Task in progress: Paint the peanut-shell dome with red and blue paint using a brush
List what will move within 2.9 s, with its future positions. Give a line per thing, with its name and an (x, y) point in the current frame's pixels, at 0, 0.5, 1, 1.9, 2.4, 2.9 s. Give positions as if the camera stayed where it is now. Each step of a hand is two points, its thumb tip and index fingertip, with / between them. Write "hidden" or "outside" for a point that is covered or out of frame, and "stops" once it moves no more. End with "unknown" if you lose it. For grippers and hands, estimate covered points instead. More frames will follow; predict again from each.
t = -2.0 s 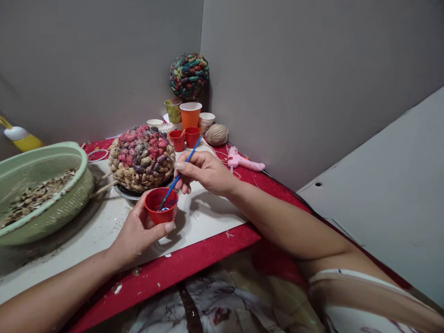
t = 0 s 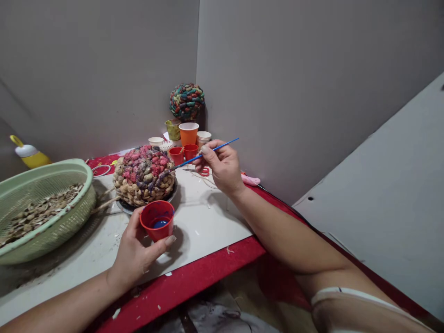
blue paintbrush: (203, 154) (204, 151) (197, 168) (184, 216) (197, 184) (197, 167)
right hand: (202, 147)/(203, 152) (205, 142)/(205, 148) (199, 161)/(201, 162) (176, 218)/(181, 222) (203, 178)/(205, 177) (197, 163)/(199, 163)

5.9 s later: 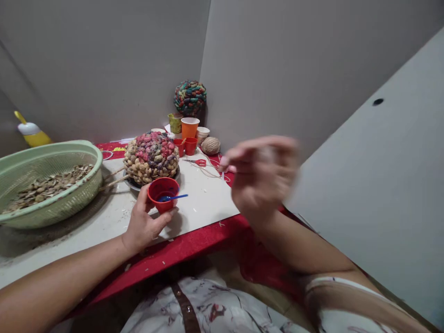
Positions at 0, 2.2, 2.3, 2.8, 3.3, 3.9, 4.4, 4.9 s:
small red cup of blue paint: (164, 194) (170, 203) (171, 203) (173, 203) (166, 199) (168, 199) (163, 195) (164, 192)
blue paintbrush: (173, 198) (186, 220) (185, 219) (201, 219) (199, 172) (195, 174) (198, 172) (208, 167)
left hand: (175, 208)/(162, 187) (175, 216)/(171, 193) (176, 216)/(170, 193) (177, 215)/(171, 192) (175, 210)/(168, 188) (177, 210)/(172, 190) (178, 206)/(167, 186) (178, 202)/(165, 184)

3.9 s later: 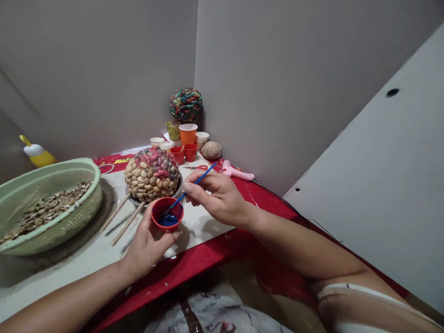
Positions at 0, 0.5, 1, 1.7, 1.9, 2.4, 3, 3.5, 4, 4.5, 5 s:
blue paintbrush: (190, 190) (193, 187) (202, 182) (179, 150) (176, 155) (181, 163) (183, 163) (176, 173) (174, 175) (170, 173) (178, 176)
left hand: (177, 226)/(171, 204) (178, 221)/(166, 199) (177, 218)/(163, 198) (174, 220)/(157, 201) (174, 223)/(160, 201) (176, 222)/(163, 201) (176, 221)/(163, 201) (177, 222)/(165, 202) (177, 223)/(165, 202) (178, 222)/(166, 201) (175, 221)/(162, 198)
right hand: (181, 187)/(186, 200) (182, 189)/(186, 196) (191, 183)/(194, 192) (172, 147)/(177, 151) (168, 153)/(172, 157) (172, 164)/(172, 168) (176, 162)/(174, 166) (171, 174)/(164, 173) (169, 177)/(163, 177) (166, 176)/(160, 174) (171, 177)/(166, 177)

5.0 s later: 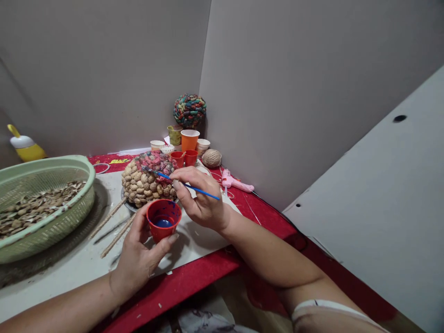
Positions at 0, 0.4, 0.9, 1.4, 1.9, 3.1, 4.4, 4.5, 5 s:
small red cup of blue paint: (164, 219) (162, 218) (165, 219) (156, 214) (157, 216) stops
blue paintbrush: (184, 184) (211, 174) (186, 205) (193, 179) (192, 166) (199, 176) (194, 181) (194, 185) (200, 167)
right hand: (176, 185)/(171, 184) (201, 174)/(199, 178) (175, 214)/(178, 214) (187, 174)/(190, 179) (185, 164)/(187, 167) (187, 176)/(186, 174) (184, 182)/(181, 183) (183, 187)/(181, 188) (190, 168)/(189, 170)

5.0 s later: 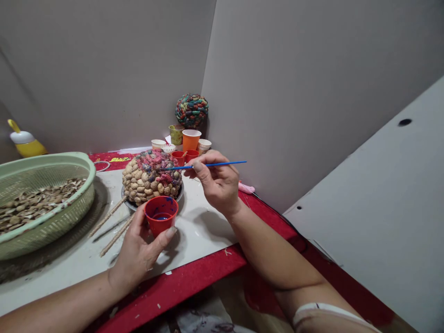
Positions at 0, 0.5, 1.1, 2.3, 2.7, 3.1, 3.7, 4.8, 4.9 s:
blue paintbrush: (203, 166) (203, 164) (202, 180) (208, 158) (201, 162) (202, 163) (198, 183) (186, 195) (189, 191)
right hand: (193, 166)/(191, 169) (194, 164)/(192, 168) (199, 177)/(200, 178) (207, 150)/(205, 156) (195, 157)/(195, 162) (195, 160)/(195, 164) (189, 188)/(190, 189) (176, 202)/(181, 204) (179, 198)/(184, 200)

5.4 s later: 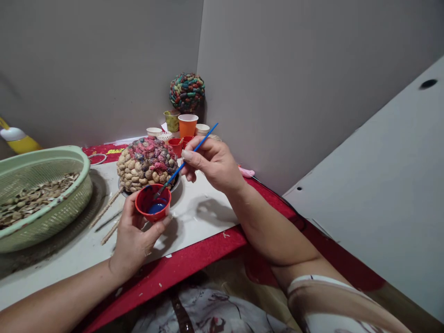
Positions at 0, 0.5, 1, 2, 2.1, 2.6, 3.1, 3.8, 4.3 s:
small red cup of blue paint: (153, 203) (153, 202) (154, 203) (155, 203) (153, 203) (153, 201) (149, 192) stops
blue paintbrush: (186, 161) (181, 156) (186, 163) (179, 173) (179, 174) (181, 172) (176, 152) (172, 164) (174, 169)
left hand: (170, 214)/(151, 194) (169, 215)/(150, 195) (168, 215)/(151, 194) (170, 215)/(152, 194) (169, 214)/(152, 194) (168, 213)/(151, 193) (162, 201)/(147, 184) stops
right hand: (182, 152)/(185, 156) (175, 149)/(182, 155) (175, 160)/(178, 169) (169, 175)/(166, 175) (170, 177)/(167, 177) (171, 174)/(168, 177) (167, 153)/(167, 156) (164, 168)/(159, 168) (164, 171)/(161, 171)

